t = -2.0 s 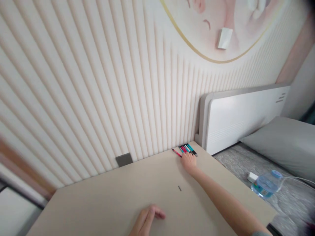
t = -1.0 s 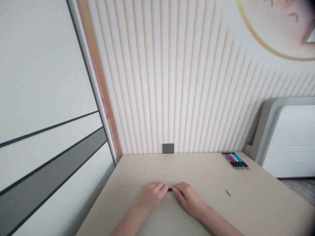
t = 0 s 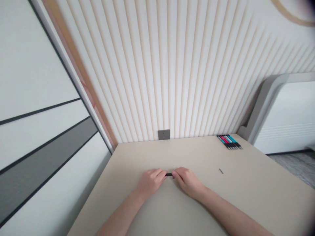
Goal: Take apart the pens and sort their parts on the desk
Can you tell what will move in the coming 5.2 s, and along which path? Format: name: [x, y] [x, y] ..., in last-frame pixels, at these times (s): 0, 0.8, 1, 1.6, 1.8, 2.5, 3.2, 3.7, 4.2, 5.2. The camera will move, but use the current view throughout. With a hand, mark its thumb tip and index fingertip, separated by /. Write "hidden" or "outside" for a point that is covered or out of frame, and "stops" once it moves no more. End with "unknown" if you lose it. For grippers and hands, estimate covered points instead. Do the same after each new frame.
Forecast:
right hand: [173, 172]/[173, 180] [174, 173]/[175, 181] [174, 174]/[174, 179] [174, 175]/[173, 176] [174, 174]/[171, 175] [174, 174]/[172, 175] [174, 174]/[172, 175] [175, 173]/[173, 175] [175, 172]/[172, 172] [173, 176]/[167, 176]

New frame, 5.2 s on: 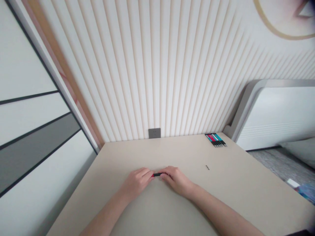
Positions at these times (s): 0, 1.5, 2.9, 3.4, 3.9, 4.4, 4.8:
pink pen barrel: [155, 175] [154, 172] [155, 173] [152, 168] stops
black pen grip section: hidden [164, 170] [166, 172] [172, 170] stops
left hand: [153, 177]/[154, 176] [150, 175]/[153, 175] [151, 176]/[152, 175] [148, 172]/[150, 170] [145, 171]/[151, 168] [142, 170]/[150, 167] [141, 170]/[150, 164]
right hand: [162, 176]/[155, 175] [163, 174]/[161, 172] [165, 174]/[163, 173] [167, 169]/[166, 172] [169, 169]/[168, 171] [168, 169]/[168, 170] [168, 169]/[166, 170]

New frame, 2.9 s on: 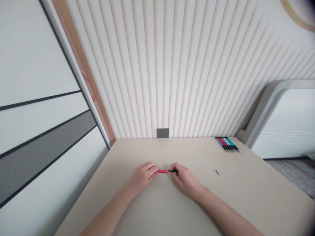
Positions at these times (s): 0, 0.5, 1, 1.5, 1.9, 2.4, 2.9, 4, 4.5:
pink pen barrel: [163, 171] [159, 166] [158, 167] [157, 168] [158, 167] [152, 160] [145, 159] [142, 162] [142, 162]
left hand: [158, 173]/[160, 173] [155, 169]/[158, 168] [153, 168]/[158, 166] [149, 167]/[158, 165] [149, 167]/[158, 162] [147, 162]/[150, 160] [142, 160]/[144, 159] [159, 170]/[167, 163] [157, 171]/[161, 173]

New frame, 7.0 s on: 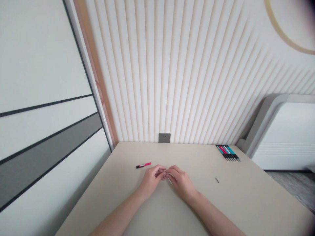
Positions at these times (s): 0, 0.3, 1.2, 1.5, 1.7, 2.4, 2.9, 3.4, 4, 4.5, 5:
pink pen barrel: [144, 165] [144, 165] [145, 162] [145, 164] [144, 164] [146, 161] stops
black pen grip section: [181, 174] [181, 174] [181, 174] [181, 174] [181, 174] [181, 174] [180, 173] [178, 168] [181, 161] stops
white ink refill: [169, 179] [166, 175] [167, 175] [167, 175] [164, 172] [158, 161] stops
small pen spring: [176, 170] [176, 170] [176, 170] [176, 170] [176, 170] [176, 170] [176, 170] [175, 165] [173, 162] stops
left hand: [167, 173]/[166, 172] [158, 167]/[161, 164] [145, 163]/[146, 162] [146, 166]/[147, 162] [145, 167]/[147, 162] [149, 162]/[148, 159] [152, 166]/[154, 161] [158, 173]/[164, 169] stops
right hand: [167, 175]/[164, 176] [182, 162]/[177, 161] [190, 159]/[190, 158] [178, 169]/[177, 168] [169, 178]/[168, 180] [161, 165]/[160, 166] [179, 175]/[178, 169] [177, 168]/[176, 168] [180, 160]/[179, 160] [196, 160]/[191, 152] [197, 156]/[195, 151]

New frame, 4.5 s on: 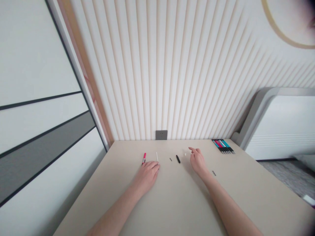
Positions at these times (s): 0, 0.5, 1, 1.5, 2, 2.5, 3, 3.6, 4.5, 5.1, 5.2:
right hand: [193, 155]/[188, 148] [194, 151]/[192, 147] [192, 151]/[190, 152] [191, 155]/[190, 155] [191, 154]/[190, 151] [171, 160]/[169, 161] [169, 159]/[168, 160] [169, 159]/[167, 157] [229, 149]/[227, 150] [231, 149]/[229, 151] [233, 150]/[231, 151]

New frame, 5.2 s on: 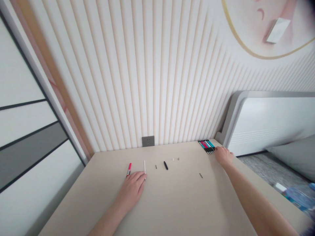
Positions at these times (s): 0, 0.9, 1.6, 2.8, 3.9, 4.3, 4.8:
teal and black pen: [210, 144] [206, 133] [144, 180] [170, 171] [178, 168] [179, 170] [155, 175]
silver pen tip cone: hidden hidden [153, 178] hidden hidden hidden [158, 174]
left hand: [143, 182]/[148, 177] [143, 180]/[149, 172] [140, 181]/[148, 176] [152, 179]/[164, 173] [162, 175]/[170, 169] [162, 177]/[170, 172] [145, 182]/[152, 175]
right hand: [218, 150]/[216, 151] [215, 139]/[215, 140] [153, 177]/[152, 183] [166, 173]/[167, 179] [176, 171]/[174, 174] [177, 171]/[174, 179] [159, 175]/[156, 175]

